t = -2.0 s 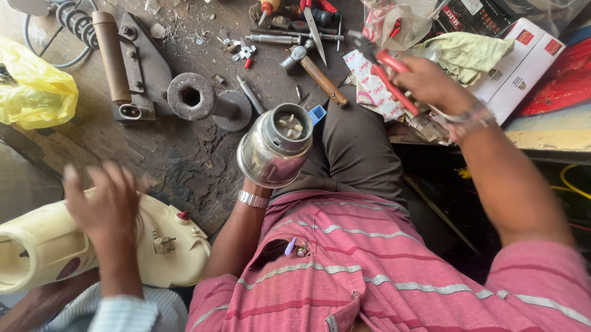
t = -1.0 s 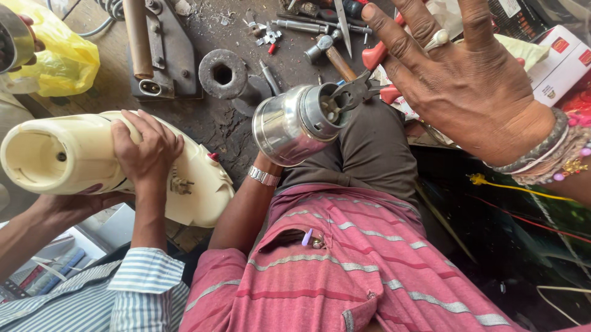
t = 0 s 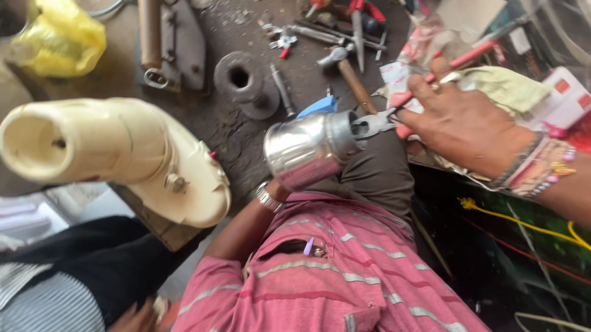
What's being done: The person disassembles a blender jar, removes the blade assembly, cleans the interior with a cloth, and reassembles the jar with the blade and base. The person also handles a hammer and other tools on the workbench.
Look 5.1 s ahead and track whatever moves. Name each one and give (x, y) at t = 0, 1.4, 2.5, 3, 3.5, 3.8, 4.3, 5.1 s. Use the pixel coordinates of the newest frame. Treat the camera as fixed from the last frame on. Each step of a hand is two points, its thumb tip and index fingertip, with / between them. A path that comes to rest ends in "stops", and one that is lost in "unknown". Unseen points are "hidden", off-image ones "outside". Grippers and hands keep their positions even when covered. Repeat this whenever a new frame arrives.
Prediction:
steel blender jar with blue handle: (309, 149) (295, 166) (277, 175) (273, 178) (285, 153) (293, 145) (295, 145) (292, 163)
red-handled pliers: (392, 117) (408, 62) stops
round blade coupler: hidden (320, 150) (291, 159) (288, 163) (306, 135) (315, 127) (316, 132) (325, 145)
left hand: (326, 151)/(334, 131) (308, 165)/(314, 143) (291, 176)/(295, 158) (295, 184)/(294, 159) (310, 167)/(305, 129) (327, 160)/(323, 122) (321, 159)/(320, 119) (314, 170)/(311, 138)
right hand: (419, 140)/(409, 119) (316, 105)/(305, 82) (301, 123)/(305, 107) (289, 73)/(290, 68) (320, 155)/(310, 118) (323, 150)/(317, 109) (325, 159)/(321, 112) (328, 152)/(322, 127)

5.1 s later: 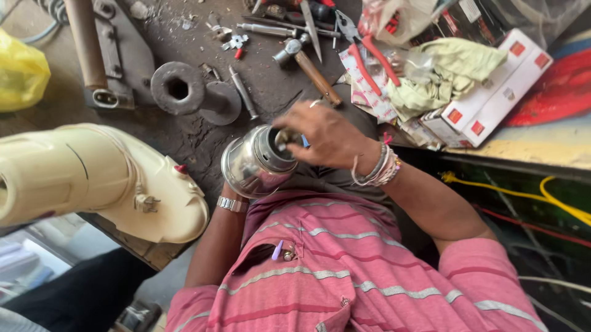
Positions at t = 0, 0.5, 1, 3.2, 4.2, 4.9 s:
steel blender jar with blue handle: (260, 161) (246, 164) (256, 151) (309, 19) (310, 26) (317, 30)
round blade coupler: (284, 139) (276, 85) (282, 89) stops
left hand: (283, 165)/(276, 133) (272, 160)/(264, 137) (278, 158)/(270, 124) (242, 139)/(260, 130) stops
right hand: (289, 146)/(278, 122) (280, 101)/(278, 89) (328, 68)/(318, 63) outside outside (335, 47)/(334, 40)

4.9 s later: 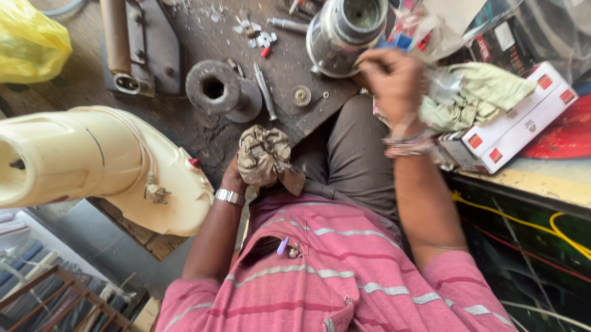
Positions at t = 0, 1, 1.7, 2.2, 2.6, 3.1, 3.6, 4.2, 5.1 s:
steel blender jar with blue handle: (345, 35) (345, 35) (345, 35) (369, 28) (393, 21) (429, 9) (252, 31) (259, 51) (259, 51)
wooden-handled hammer: (362, 90) (362, 90) (362, 90) (362, 90) (362, 90) (362, 90) (354, 79) (347, 70) (345, 69)
dirty grey-brown cloth: (266, 157) (277, 151) (184, 142) (190, 142) stops
metal blender blade: hidden (291, 134) (258, 144) stops
spool-shaped metal stand: (223, 91) (223, 91) (223, 91) (223, 91) (224, 83) (254, 35) hidden hidden hidden
left hand: (256, 144)/(274, 134) (282, 147)/(278, 120) (184, 143)/(163, 117) (208, 131)/(177, 104) (258, 84)/(241, 69) (279, 48)/(275, 40) (243, 43)/(280, 28) (291, 112)/(300, 100) (321, 30)/(318, 25)
right hand: (365, 64)/(364, 57) (300, 134)/(297, 126) (278, 136)/(276, 130) unknown

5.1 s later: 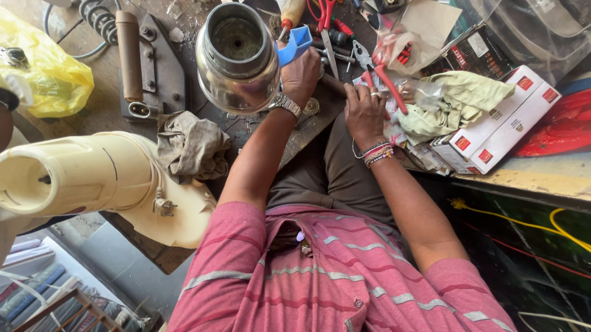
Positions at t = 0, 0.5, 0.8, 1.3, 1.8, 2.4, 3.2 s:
wooden-handled hammer: (336, 86) (320, 76) (331, 80) (331, 79) outside outside outside
steel punch rod: hidden (379, 94) outside outside outside outside outside
left hand: (310, 53)/(306, 49) (364, 102)/(367, 74) outside (246, 8)/outside (238, 22)/outside (239, 13)/outside (244, 21)/outside
right hand: (348, 100)/(348, 84) (344, 89)/(348, 65) (336, 96)/(334, 85) (336, 93)/(334, 81) outside outside outside

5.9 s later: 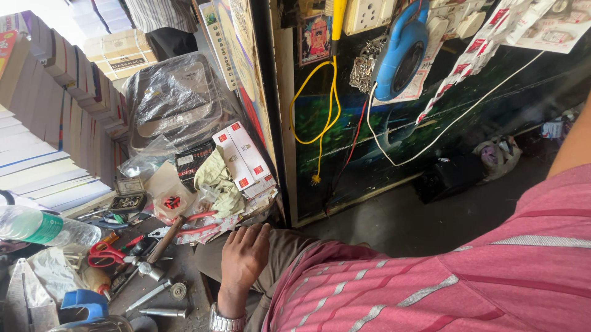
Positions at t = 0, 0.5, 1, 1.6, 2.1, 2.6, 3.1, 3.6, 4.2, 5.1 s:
small spare-parts box: hidden hidden hidden (152, 263) (113, 279) (117, 272) (54, 246) stops
small clear plastic bag: hidden hidden hidden hidden hidden (163, 230) (176, 223) (174, 220) (141, 206) hidden
small copper bushing: hidden hidden hidden hidden hidden (192, 242) hidden hidden (225, 243) (44, 329)
left hand: (264, 237)/(267, 223) (266, 239)/(270, 224) (274, 240)/(278, 225) (233, 267)/(186, 259) (213, 284)/(180, 272) (199, 277)/(161, 272) (184, 239)/(193, 230) (175, 226)/(172, 230) (132, 220)/(134, 221) (217, 301)/(212, 297)

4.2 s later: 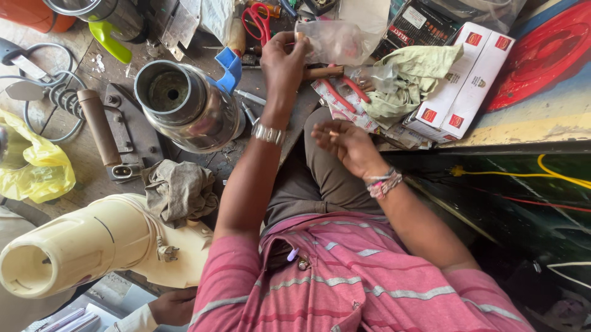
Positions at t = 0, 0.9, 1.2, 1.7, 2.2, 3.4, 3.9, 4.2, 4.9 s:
wooden-handled hammer: (319, 73) (319, 73) (319, 73) (319, 73) (319, 73) (331, 22) (337, 100) (335, 97) outside
steel punch rod: (250, 97) (250, 97) (250, 97) (250, 97) (250, 97) (304, 77) (123, 20) (135, 17) (145, 24)
small clear plastic bag: (332, 41) hidden hidden hidden hidden (234, 17) stops
small copper bushing: (333, 135) (187, 73) (189, 79) hidden hidden (184, 73) hidden hidden hidden
left hand: (305, 35)/(304, 35) (290, 176)/(290, 169) (293, 172)/(291, 165) (293, 170)/(292, 162) (288, 162)/(288, 152) (297, 88)/(291, 66) (155, 43)/(125, 12) (160, 38)/(136, 10) (168, 53)/(148, 23)
right hand: (332, 135)/(323, 125) (173, 71)/(161, 70) (186, 78)/(178, 74) (185, 73)/(185, 74) (174, 77)/(169, 78) (329, 44)/(337, 35) (331, 119)/(334, 111) (330, 119)/(333, 112) (291, 31)/outside

